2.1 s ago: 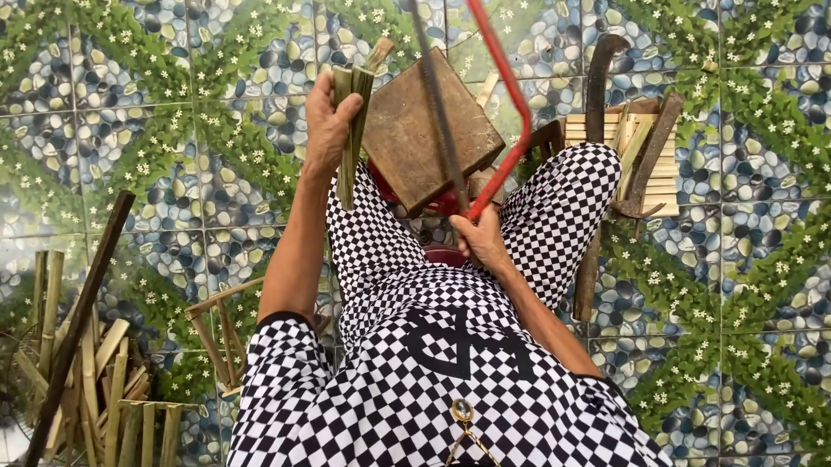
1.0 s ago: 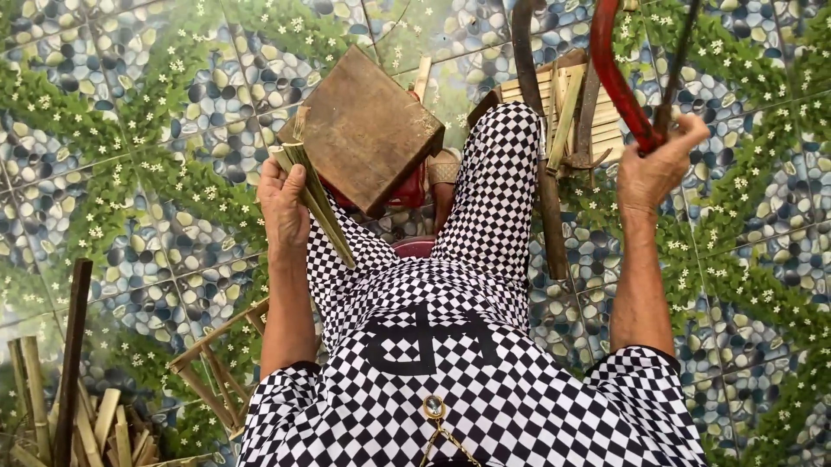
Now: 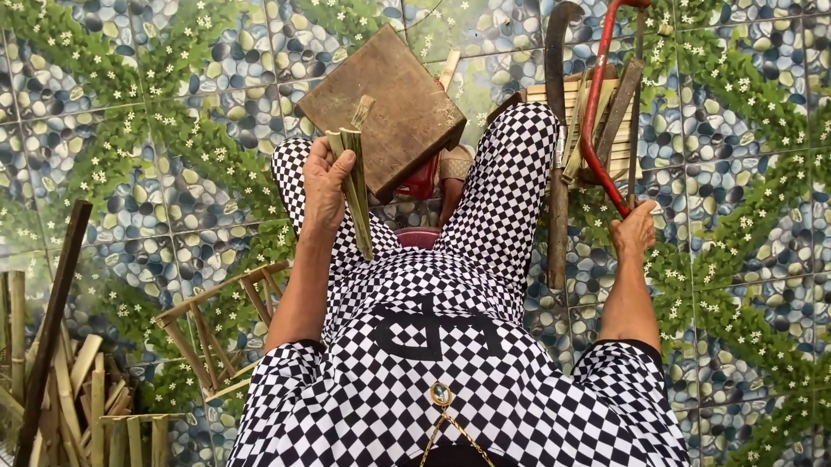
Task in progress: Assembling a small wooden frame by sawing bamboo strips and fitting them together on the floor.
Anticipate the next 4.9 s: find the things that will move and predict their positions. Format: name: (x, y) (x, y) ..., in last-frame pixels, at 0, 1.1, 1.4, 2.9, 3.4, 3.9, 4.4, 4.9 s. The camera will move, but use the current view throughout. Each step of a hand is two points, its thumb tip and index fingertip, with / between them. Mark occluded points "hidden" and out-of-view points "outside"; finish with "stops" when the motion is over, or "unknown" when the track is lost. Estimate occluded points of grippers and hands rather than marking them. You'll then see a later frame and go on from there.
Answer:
curved machete with wooden handle: (558, 156) (551, 172) (544, 173) (398, 240) stops
bunch of green bamboo strips: (355, 192) (355, 196) (352, 195) (415, 168) (405, 174) (396, 196) (353, 177) (381, 188)
left hand: (353, 149)/(344, 142) (351, 152)/(343, 146) (349, 149)/(340, 142) (429, 186)/(426, 160) (414, 187)/(415, 166) (379, 174)/(388, 163) (315, 141)/(327, 134) (378, 167)/(387, 150)
right hand: (619, 222)/(641, 206) (534, 224)/(544, 226) (531, 240)/(546, 232) (456, 156)/(447, 158) (434, 144)/(428, 160) (423, 158)/(419, 168) (528, 106)/(548, 77) (385, 162)/(386, 153)

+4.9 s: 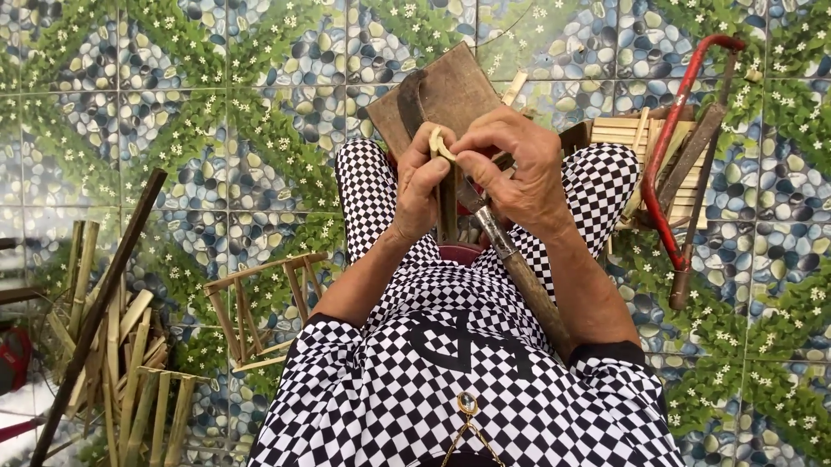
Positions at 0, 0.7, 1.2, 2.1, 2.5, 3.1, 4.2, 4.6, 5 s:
curved machete with wooden handle: (478, 210) (478, 210) (478, 210) (478, 210) (478, 210) (478, 210) (478, 210) (478, 209) (584, 173)
bunch of green bamboo strips: (445, 182) (437, 175) (463, 188) (459, 153) (459, 151) (459, 119) (450, 129) (386, 151) (389, 162)
left hand: (446, 161)/(455, 147) (411, 132)/(414, 119) (467, 156)/(459, 140) (463, 149)/(440, 123) (459, 139)/(447, 117) (455, 108)/(455, 84) (454, 112)/(445, 98) (377, 133)/(366, 123) (375, 151)/(367, 141)
right hand: (455, 156)/(457, 148) (531, 126)/(529, 131) (477, 134)/(474, 144) (472, 175)/(476, 169) (467, 171)/(472, 164) (472, 147)/(461, 147) (450, 170)/(454, 163) (475, 236)/(490, 214) (551, 199)/(563, 181)

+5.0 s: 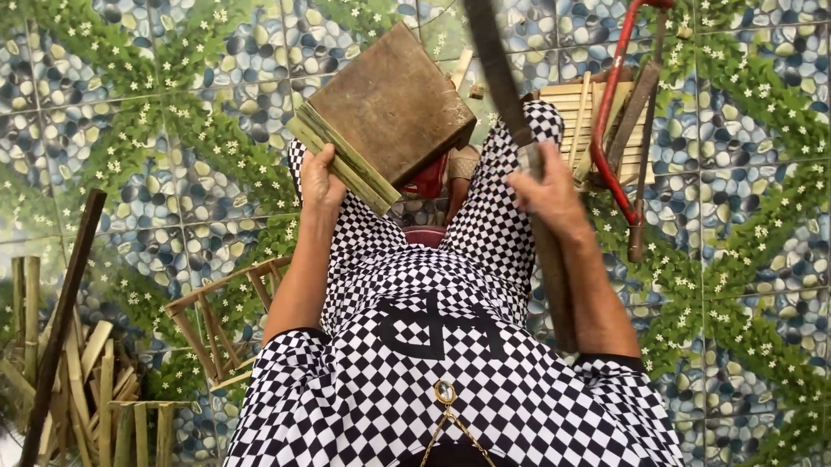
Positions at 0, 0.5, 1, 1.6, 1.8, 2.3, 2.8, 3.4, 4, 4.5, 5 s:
curved machete with wooden handle: (527, 149) (574, 171) (554, 166) (560, 145) (565, 127) (563, 122) (561, 130) (551, 160) stops
bunch of green bamboo strips: (345, 157) (349, 161) (358, 167) (356, 173) (359, 171) (351, 172) (357, 166) (365, 145) (366, 132) (362, 134) (356, 133)
left hand: (329, 147)/(320, 137) (335, 148)/(326, 139) (346, 155)/(337, 145) (345, 158)/(338, 153) (347, 155)/(340, 152) (341, 154)/(333, 153) (354, 150)/(341, 148) (367, 131)/(356, 123) (368, 121)/(359, 108) (357, 123)/(342, 110) (343, 120)/(332, 112)
right hand: (509, 176)/(519, 156) (549, 186)/(563, 178) (533, 170)/(550, 156) (539, 157)/(555, 145) (542, 141)/(558, 124) (548, 135)/(567, 128) (562, 127)/(573, 126) (555, 129)/(561, 135) (557, 176)/(575, 160) (569, 186)/(597, 175) (584, 187)/(608, 184)

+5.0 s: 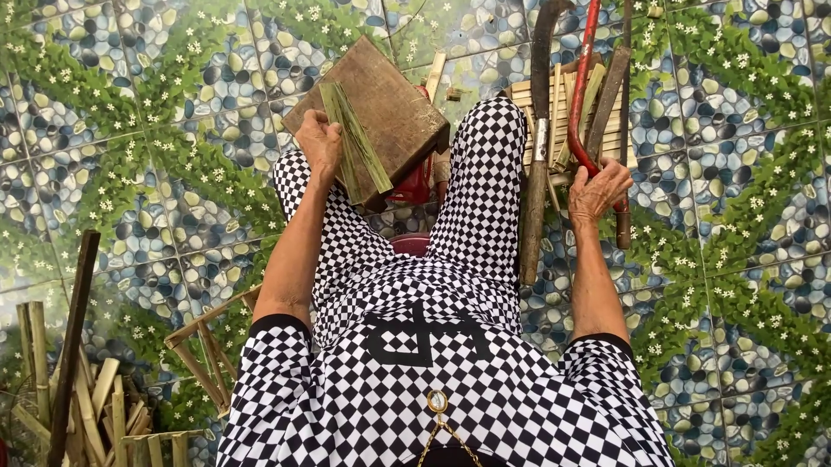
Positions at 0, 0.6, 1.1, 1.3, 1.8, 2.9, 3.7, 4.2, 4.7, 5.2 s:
red-framed hacksaw: (582, 74) (582, 74) (584, 80) (592, 79) (625, 66) (442, 36) (447, 56) (447, 41) (307, 83) (309, 86)
left hand: (337, 126)/(326, 119) (327, 134)/(320, 129) (307, 170)/(305, 162) stops
right hand: (581, 165)/(604, 159) (583, 183)/(618, 166) (608, 214)/(621, 218) (604, 213)/(618, 218) (628, 185)/(637, 192) (469, 122)/(480, 131) (457, 144)/(469, 153) (456, 130)/(466, 137) (426, 201)/(440, 191) (422, 224)/(438, 218)

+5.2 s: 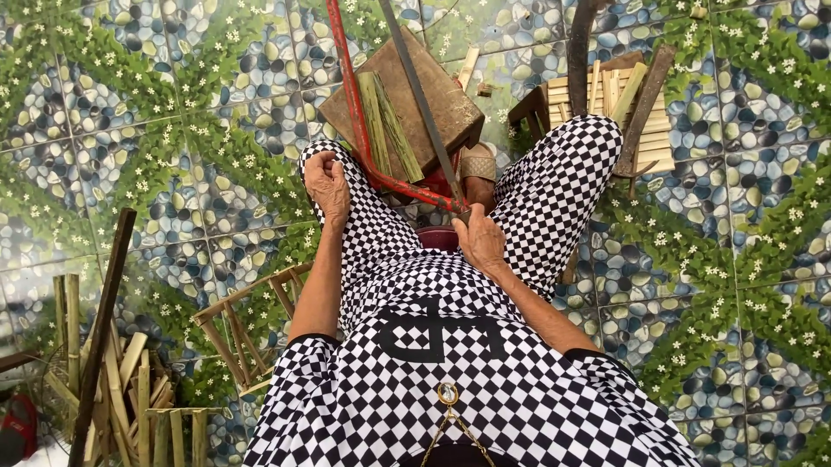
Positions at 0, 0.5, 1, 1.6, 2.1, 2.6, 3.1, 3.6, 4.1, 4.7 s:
red-framed hacksaw: (348, 78) (350, 77) (357, 66) (367, 63) (354, 81) stops
green bamboo strip: (627, 97) (627, 97) (627, 97) (630, 111) (658, 108) (486, 119) (435, 130) (436, 113) (444, 109) (444, 100)
green bamboo strip: hidden hidden hidden hidden (659, 112) (487, 114) (438, 120) (428, 128) (430, 143) (401, 117)
left hand: (339, 162)/(335, 154) (360, 146)/(348, 141) (356, 146)/(339, 142) (353, 151)/(342, 147) (344, 152)/(330, 142) (481, 119)/(478, 92) (408, 117)/(408, 99) (406, 117)/(413, 100) (427, 134)/(437, 122) (393, 101)/(392, 84)
right hand: (452, 222)/(468, 216) (434, 232)/(450, 222) (650, 130)/(655, 128) (589, 150)/(610, 157) (628, 157)/(630, 162) (542, 171)/(546, 150) (538, 127)/(525, 119) (526, 92)/(524, 94) (543, 60)/(537, 64) (532, 106)/(529, 106)

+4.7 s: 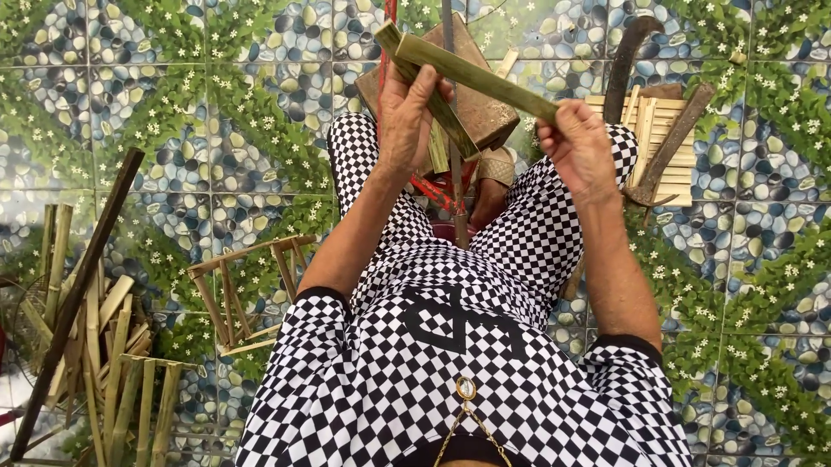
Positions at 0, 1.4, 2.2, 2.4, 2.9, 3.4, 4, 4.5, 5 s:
green bamboo strip: (480, 80) (498, 77) (494, 77) (493, 76) (494, 72) (491, 73) (495, 70) stops
green bamboo strip: (431, 93) (384, 75) (387, 85) (389, 85) (386, 91) (387, 93) (385, 91) (385, 80) (392, 87)
left hand: (427, 75)/(428, 58) (403, 84)/(405, 71) (402, 84)/(408, 62) (397, 68)/(407, 49) (371, 57)/(400, 74) (386, 57)/(402, 48) (381, 46)/(397, 50) (397, 65)/(391, 24) (404, 66)/(401, 55)
right hand: (560, 108)/(557, 107) (488, 80)/(489, 72) (487, 74)/(495, 66) (484, 71)/(491, 62) (486, 67)/(490, 58) (483, 68)/(486, 59) (491, 55)/(486, 41) (480, 70)/(509, 49) (483, 64)/(491, 58)

